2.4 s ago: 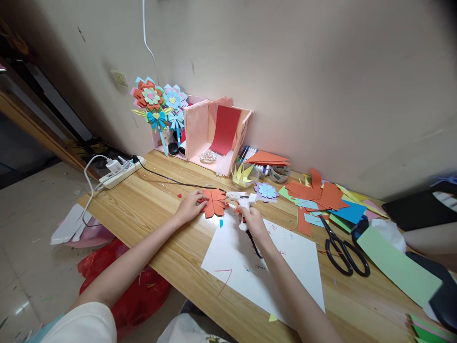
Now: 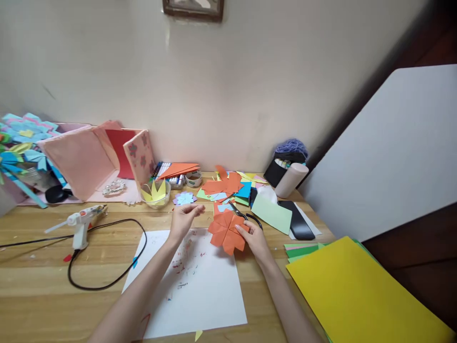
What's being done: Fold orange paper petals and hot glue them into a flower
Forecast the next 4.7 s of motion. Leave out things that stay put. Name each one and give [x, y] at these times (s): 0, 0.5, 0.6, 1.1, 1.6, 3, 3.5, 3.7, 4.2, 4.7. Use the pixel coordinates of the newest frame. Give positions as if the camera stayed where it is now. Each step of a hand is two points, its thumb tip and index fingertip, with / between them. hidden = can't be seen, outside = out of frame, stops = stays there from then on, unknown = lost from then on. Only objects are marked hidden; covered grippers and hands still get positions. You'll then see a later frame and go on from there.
orange paper flower: [228, 231] [230, 221] [228, 224] [223, 232] stops
left hand: [203, 206]/[203, 209] [204, 203]/[205, 205] [203, 200]/[209, 204] [210, 206]/[237, 223] [216, 210]/[240, 230] [227, 238]/[227, 241] [229, 234]/[229, 239] [229, 235]/[230, 240] [229, 231]/[230, 235] [217, 215]/[217, 220]
right hand: [236, 225]/[234, 226] [241, 222]/[237, 217] [238, 223]/[234, 219] [236, 228]/[233, 226] [235, 228]/[233, 231] [229, 240]/[230, 239] [231, 236]/[229, 238] [230, 235]/[230, 238] [234, 232]/[232, 235] [235, 231]/[233, 234]

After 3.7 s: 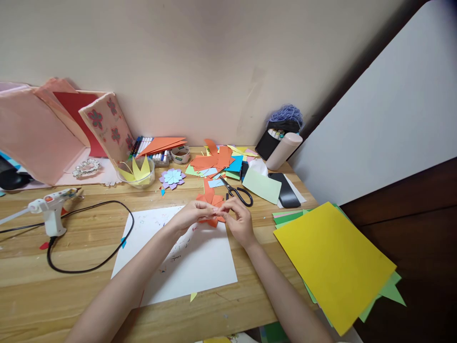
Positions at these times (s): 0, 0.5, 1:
left hand: [219, 211]/[220, 215] [219, 207]/[220, 211] [205, 192]/[205, 196]

